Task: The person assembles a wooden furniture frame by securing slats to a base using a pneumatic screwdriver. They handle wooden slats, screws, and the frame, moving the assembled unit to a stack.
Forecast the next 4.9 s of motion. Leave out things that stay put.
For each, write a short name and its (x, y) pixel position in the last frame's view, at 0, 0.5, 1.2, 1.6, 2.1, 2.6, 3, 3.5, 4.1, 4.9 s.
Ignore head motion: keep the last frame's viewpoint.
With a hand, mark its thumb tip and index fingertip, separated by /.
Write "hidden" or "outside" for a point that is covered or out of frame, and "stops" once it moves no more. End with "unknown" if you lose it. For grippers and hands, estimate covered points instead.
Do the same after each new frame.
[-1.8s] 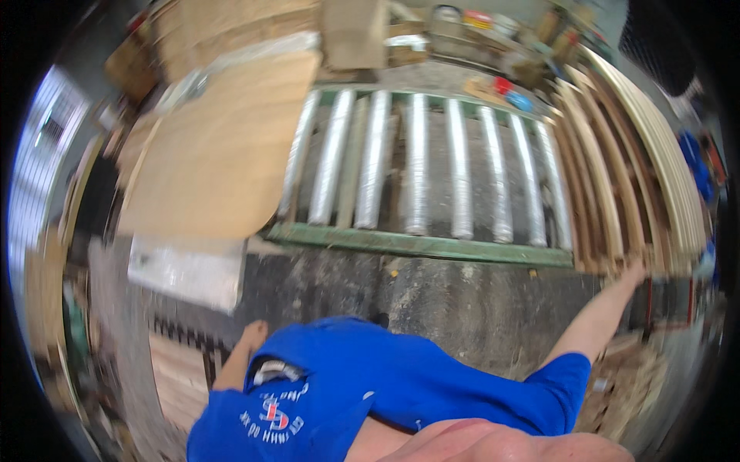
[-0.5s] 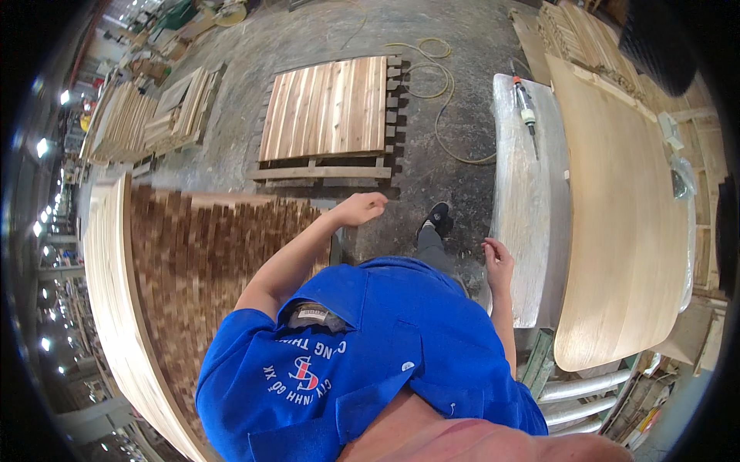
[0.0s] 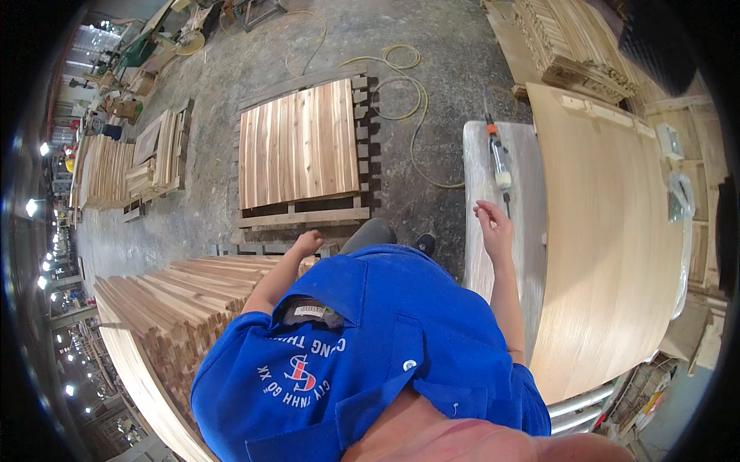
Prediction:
striped wooden panel: (298, 144) (298, 144) (298, 144) (298, 144) (298, 144) (328, 143) (311, 128) (306, 67) (290, 70) outside
left hand: (325, 240)/(324, 235) (301, 127)/(302, 128) (330, 132)/(334, 137) (360, 119)/(362, 123) (353, 167)/(359, 170) (352, 184)/(359, 183) (350, 160)/(358, 162) (341, 99)/(349, 105) (281, 103)/(281, 95) unknown
right hand: (481, 209)/(480, 202) (378, 95)/(377, 92) (348, 16)/(345, 19) (343, 35)/(344, 37) (340, 80)/(342, 79) (331, 93)/(340, 89) (328, 70)/(335, 65) (310, 1)/(320, 1) outside/(255, 5) unknown

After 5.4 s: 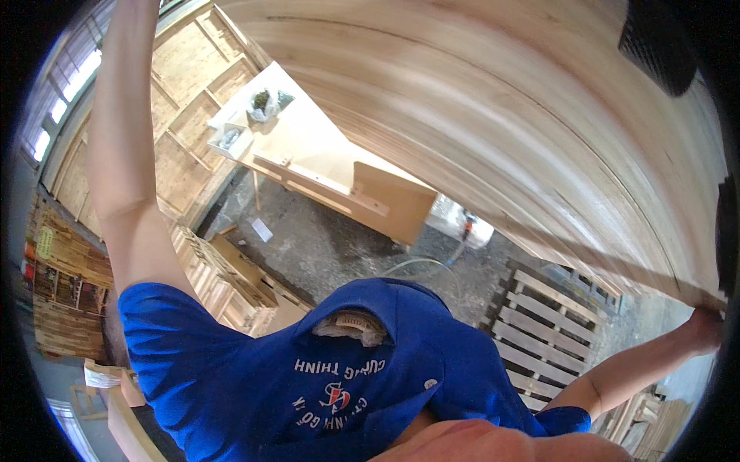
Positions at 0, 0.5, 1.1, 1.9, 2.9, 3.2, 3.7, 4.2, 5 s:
striped wooden panel: (557, 174) (437, 93) (407, 82) (357, 80) (351, 110) (353, 116) (352, 107) stops

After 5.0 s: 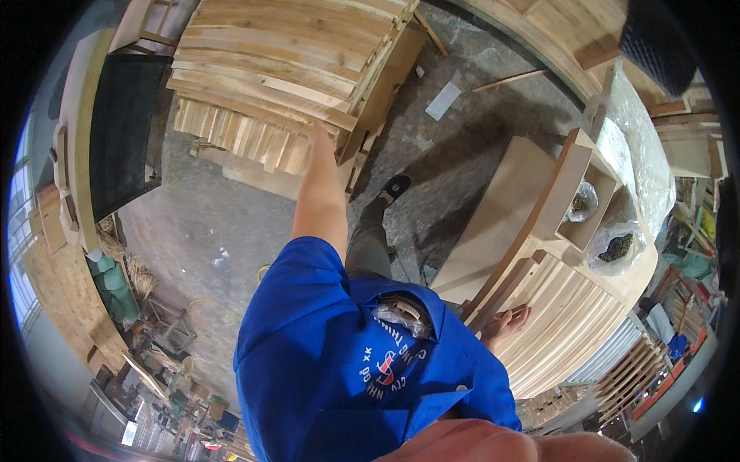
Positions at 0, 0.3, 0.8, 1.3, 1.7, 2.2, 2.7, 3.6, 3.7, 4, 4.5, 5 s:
wooden slat with holes: hidden hidden (243, 98) (241, 137) (406, 121) (551, 362) (550, 368) (567, 321) (566, 322) (565, 325) stops
wooden slat with holes: hidden hidden (247, 89) (248, 126) (443, 132) (548, 381) (546, 380) (510, 376) (510, 377) (509, 377) stops
left hand: (319, 117)/(320, 125) (321, 110)/(320, 120) (321, 109)/(315, 123) (251, 140)/(259, 144) (421, 269)/(399, 227) (497, 422)/(505, 409) (511, 408)/(533, 396) (538, 350)/(558, 345) (538, 351)/(557, 346) (538, 350)/(557, 350) (538, 352)/(556, 351) (560, 339)/(571, 335)
right hand: (513, 310)/(530, 305) (511, 312)/(530, 306) (508, 306)/(527, 301) (509, 329)/(526, 325) (514, 348)/(527, 343) (526, 418)/(541, 414) (538, 399)/(537, 405) (504, 391)/(515, 398) stops

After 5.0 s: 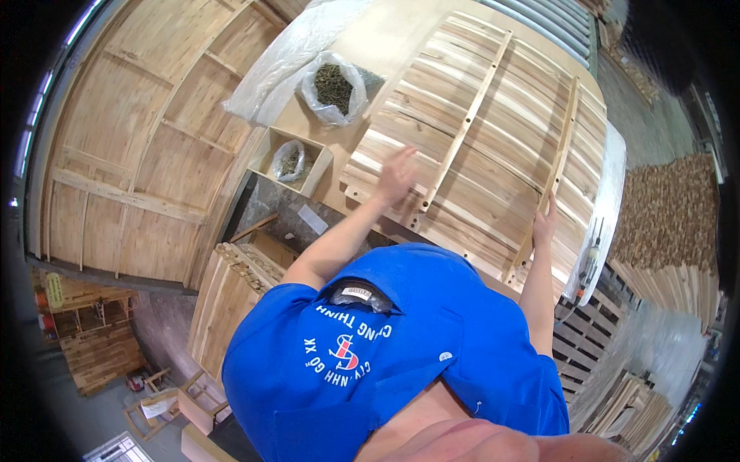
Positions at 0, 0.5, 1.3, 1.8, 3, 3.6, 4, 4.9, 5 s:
pneumatic screwdriver: (590, 263) (590, 263) (590, 263) (592, 257) (623, 249) (620, 237) (619, 251) (634, 272) (635, 277)
handful of screws: hidden hidden hidden (356, 68) (349, 67) (353, 56) (480, 100) (539, 170) (537, 177)
left hand: (412, 166)/(410, 147) (330, 98)/(333, 91) (371, 91)/(369, 83) (361, 53)/(363, 54) (342, 56)/(349, 57) (339, 35)/(346, 28) (474, 77)/(484, 85) (548, 164)/(547, 160) (547, 168)/(547, 164)
right hand: (539, 211)/(551, 189) (569, 233)/(569, 227) (583, 315)/(581, 301) (592, 320)/(593, 309) (636, 244)/(652, 253) (630, 232)/(639, 233) (632, 239)/(637, 243) (647, 252)/(652, 243) (652, 261)/(659, 244)

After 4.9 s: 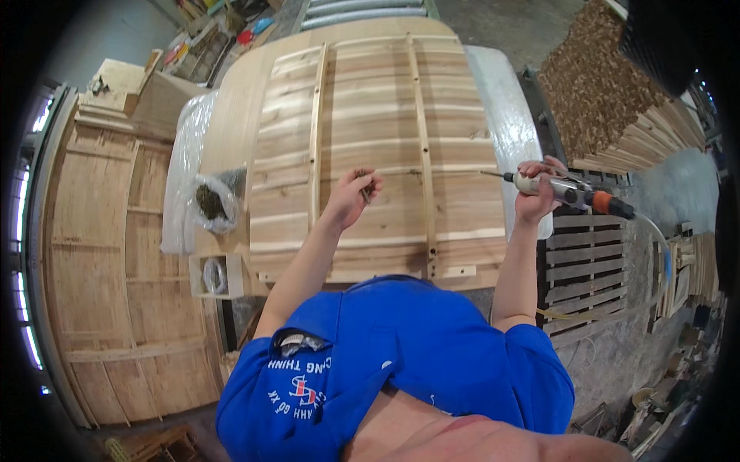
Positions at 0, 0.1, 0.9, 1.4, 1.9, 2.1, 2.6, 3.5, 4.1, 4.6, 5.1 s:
pneumatic screwdriver: (567, 193) (559, 205) (494, 227) (495, 228) (498, 236) (498, 228) (460, 251) (246, 307) (235, 290) (265, 289) (271, 290)
handful of screws: (367, 187) (366, 197) (341, 213) (352, 224) (350, 238) (356, 240) (336, 255) (220, 292) (219, 304) hidden hidden
left hand: (370, 175)/(372, 170) (368, 182)/(371, 175) (334, 198)/(340, 196) (345, 208)/(357, 204) (350, 220)/(357, 219) (354, 221)/(361, 220) (329, 236)/(335, 239) (210, 274)/(215, 280) (214, 290)/(221, 290) (197, 283)/(193, 284) (199, 286)/(197, 282)
right hand: (543, 178)/(548, 160) (540, 194)/(544, 163) (448, 245)/(441, 196) (454, 246)/(442, 198) (449, 257)/(438, 205) (451, 251)/(443, 202) (416, 281)/(397, 237) (191, 337)/(180, 310) (184, 318)/(175, 282) (213, 309)/(203, 268) (222, 306)/(212, 269)

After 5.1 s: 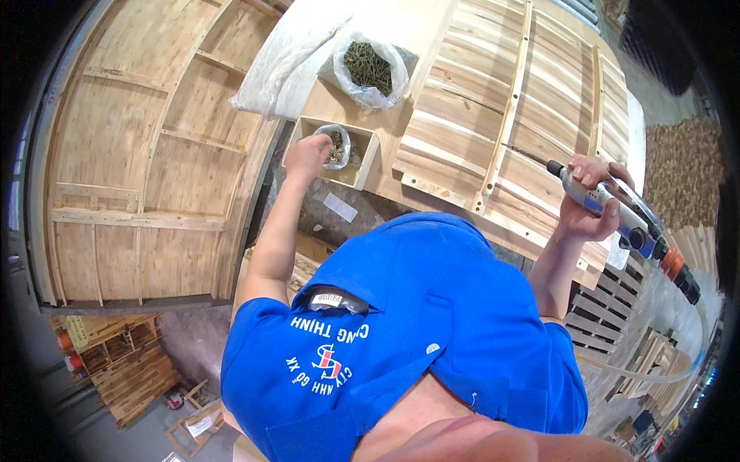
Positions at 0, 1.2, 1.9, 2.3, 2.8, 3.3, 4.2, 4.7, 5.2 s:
pneumatic screwdriver: (619, 211) (673, 269) (678, 277) (663, 244) (646, 232) (637, 225) (642, 227) (658, 244) (677, 277)
handful of screws: hidden hidden (589, 208) hidden hidden hidden hidden (576, 199) (574, 213)
left hand: (331, 147)/(327, 142) (513, 162)/(510, 158) (600, 215)/(599, 211) (597, 234)/(600, 230) (590, 234)/(594, 228) (605, 190)/(607, 200) (606, 198)/(606, 202) (581, 189)/(582, 190) (579, 195)/(583, 200)
right hand: (613, 208)/(616, 162) (666, 263)/(670, 228) (668, 271)/(671, 244) (648, 241)/(649, 223) (630, 229)/(632, 220) (630, 226)/(631, 214) (633, 237)/(634, 219) (647, 250)/(646, 225) (665, 286)/(666, 243)

